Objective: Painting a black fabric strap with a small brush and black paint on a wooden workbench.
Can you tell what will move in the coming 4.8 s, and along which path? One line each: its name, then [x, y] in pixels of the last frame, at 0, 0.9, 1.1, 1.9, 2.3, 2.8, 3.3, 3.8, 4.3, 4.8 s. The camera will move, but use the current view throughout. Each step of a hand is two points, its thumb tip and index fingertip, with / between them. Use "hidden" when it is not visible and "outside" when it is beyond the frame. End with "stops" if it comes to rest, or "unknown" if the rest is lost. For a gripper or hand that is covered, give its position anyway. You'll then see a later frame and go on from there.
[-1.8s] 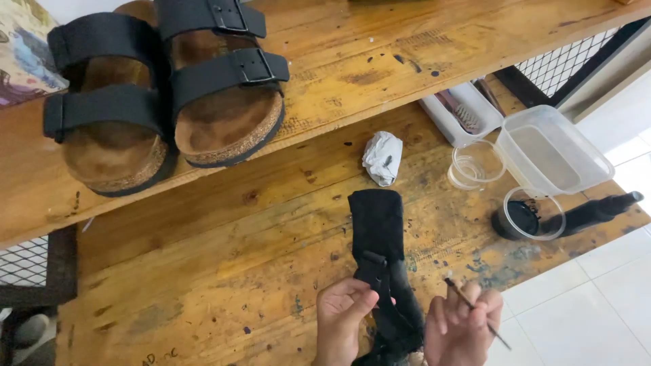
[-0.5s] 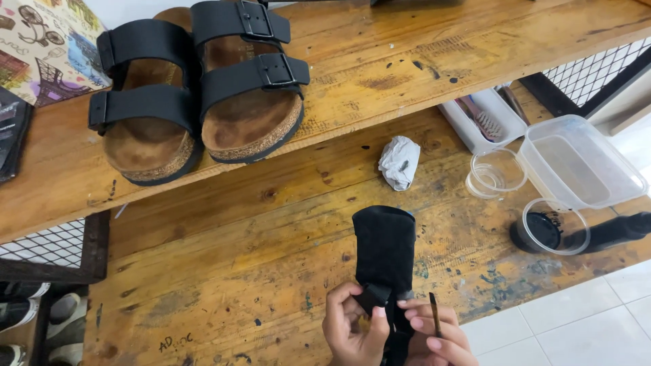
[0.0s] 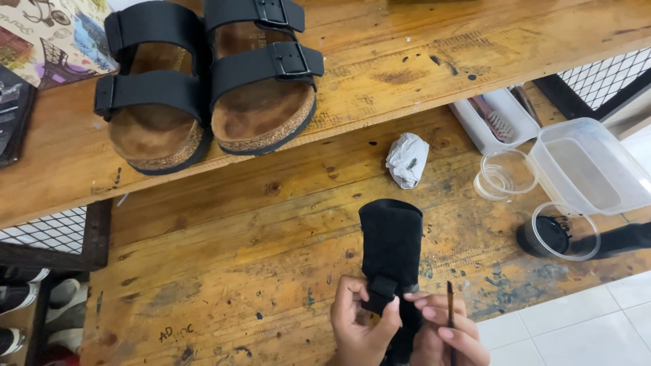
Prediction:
black padded fabric bag strap: [391, 277] [385, 270] [386, 270] [402, 286] [400, 279] [397, 270] [397, 266] [428, 288] [415, 269] [409, 259]
small paintbrush: [452, 327] [459, 292] [462, 291] [486, 300] [484, 287] [497, 322] [466, 330] outside [482, 339] [482, 329]
left hand: [393, 299]/[367, 305] [395, 288]/[360, 296] [400, 286]/[361, 295] [410, 298]/[370, 308] [404, 297]/[370, 303] [406, 280]/[370, 292] [405, 276]/[369, 287] [435, 314]/[397, 313] [415, 286]/[392, 292] [413, 279]/[396, 282]
right hand: [434, 333]/[445, 331] [410, 269]/[454, 266] [411, 269]/[457, 261] [423, 297]/[485, 284] [425, 283]/[477, 260] [514, 342]/[493, 323] [458, 329]/[462, 315] outside/[495, 364] [471, 327]/[482, 315] [477, 332]/[474, 315]

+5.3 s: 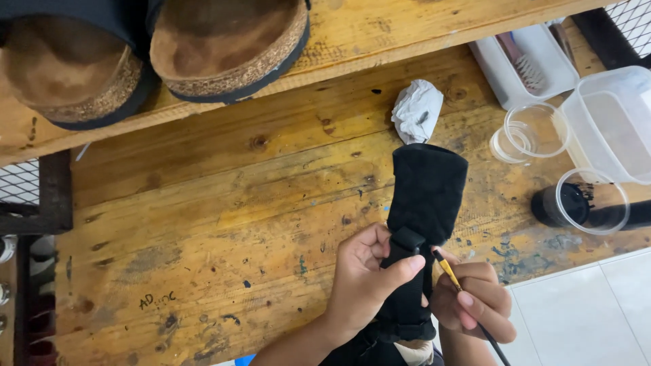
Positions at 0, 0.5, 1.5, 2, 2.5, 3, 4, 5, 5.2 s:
small paintbrush: [473, 312] [455, 308] [451, 309] [450, 310] [461, 320] [454, 312] [454, 310] [456, 309] [466, 307]
right hand: [470, 320]/[471, 303] [447, 316]/[450, 300] [440, 311]/[446, 300] [438, 311]/[443, 299] [457, 322]/[470, 315] [453, 315]/[453, 308] [460, 310]/[458, 307] [467, 325]/[457, 306] [478, 328]/[473, 309]

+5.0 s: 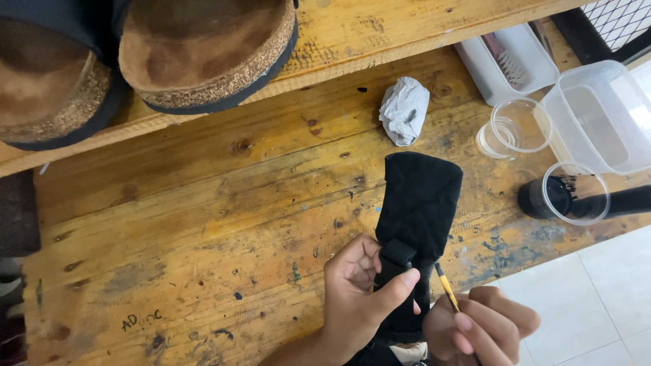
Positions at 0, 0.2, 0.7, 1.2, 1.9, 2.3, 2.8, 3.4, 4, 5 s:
small paintbrush: [460, 317] [471, 316] [471, 318] [471, 319] [476, 321] [482, 320] [463, 318] [454, 326] [445, 321] [459, 325]
left hand: [418, 274]/[380, 279] [418, 275]/[380, 280] [416, 272]/[378, 279] [416, 272]/[379, 277] [406, 270]/[385, 271] [401, 269]/[388, 265] [410, 271]/[391, 269] [414, 272]/[382, 278] stops
right hand: [473, 333]/[460, 314] [485, 338]/[478, 316] [484, 332]/[475, 315] [470, 313]/[468, 313] [490, 333]/[475, 318] [494, 329]/[479, 316] [460, 315]/[457, 309] [454, 322]/[444, 318] [443, 329]/[437, 312] [470, 309]/[459, 319]

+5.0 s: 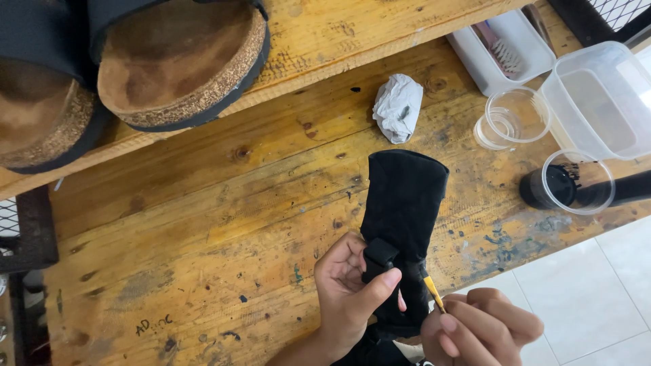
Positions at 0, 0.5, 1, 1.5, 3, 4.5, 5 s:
black padded fabric bag strap: [396, 243] [396, 243] [395, 243] [393, 244] [394, 246] [466, 334] [460, 307]
small paintbrush: [448, 320] [461, 319] [467, 320] [475, 323] [459, 324] outside outside
left hand: [402, 271]/[366, 277] [400, 270]/[369, 277] [390, 270]/[377, 267] [384, 271]/[377, 265] [390, 272]/[375, 270] outside/[427, 356] outside/[438, 360]
right hand: [459, 304]/[447, 314] [474, 308]/[465, 310] [472, 318]/[466, 314] [477, 322]/[463, 309] [454, 325]/[464, 318] outside outside/[464, 353]

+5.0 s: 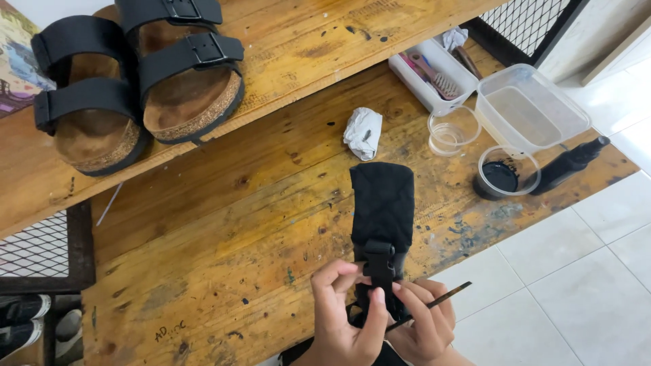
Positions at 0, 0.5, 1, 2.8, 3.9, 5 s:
black padded fabric bag strap: [380, 244] [380, 257] [394, 258] [512, 318] hidden [486, 347]
small paintbrush: [427, 306] [414, 312] [426, 306] [470, 360] hidden hidden
left hand: [378, 292]/[357, 272] [364, 260]/[370, 259] [372, 265]/[349, 251] [361, 268]/[381, 248] [387, 320]/[380, 320] [404, 353]/[393, 319]
right hand: [383, 304]/[397, 288] [387, 304]/[390, 302] [396, 296]/[403, 298] [452, 316]/[474, 323] unknown

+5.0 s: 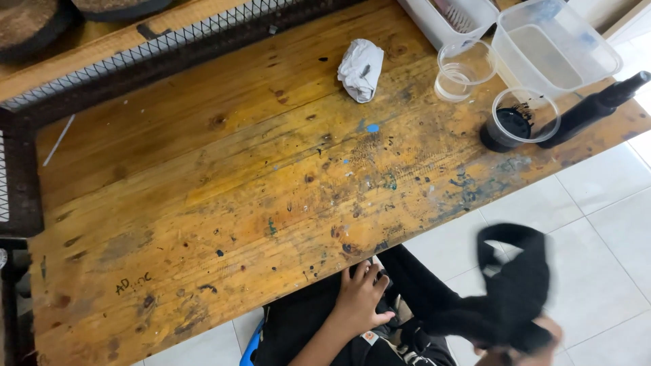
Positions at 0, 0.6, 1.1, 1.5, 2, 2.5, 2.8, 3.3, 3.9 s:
black padded fabric bag strap: [488, 310] [362, 241] [329, 218] [329, 209] [328, 205] [326, 210] stops
small paintbrush: hidden [422, 280] [394, 245] [393, 222] [385, 215] [390, 217] [395, 214] [383, 210] [370, 205]
left hand: [394, 315]/[384, 282] [337, 284]/[325, 277] [324, 245]/[330, 222] [329, 237]/[347, 212] [353, 228]/[344, 216] [336, 225]/[341, 221] [337, 232]/[343, 227] [340, 226]/[342, 220] [337, 229]/[341, 235]
right hand: [486, 334]/[487, 334] [398, 281]/[395, 277] [371, 258]/[369, 248] [378, 238]/[370, 229] [377, 228]/[363, 225] [378, 235]/[367, 227] [378, 228]/[370, 222] [367, 215]/[361, 212] [344, 209]/[360, 209]

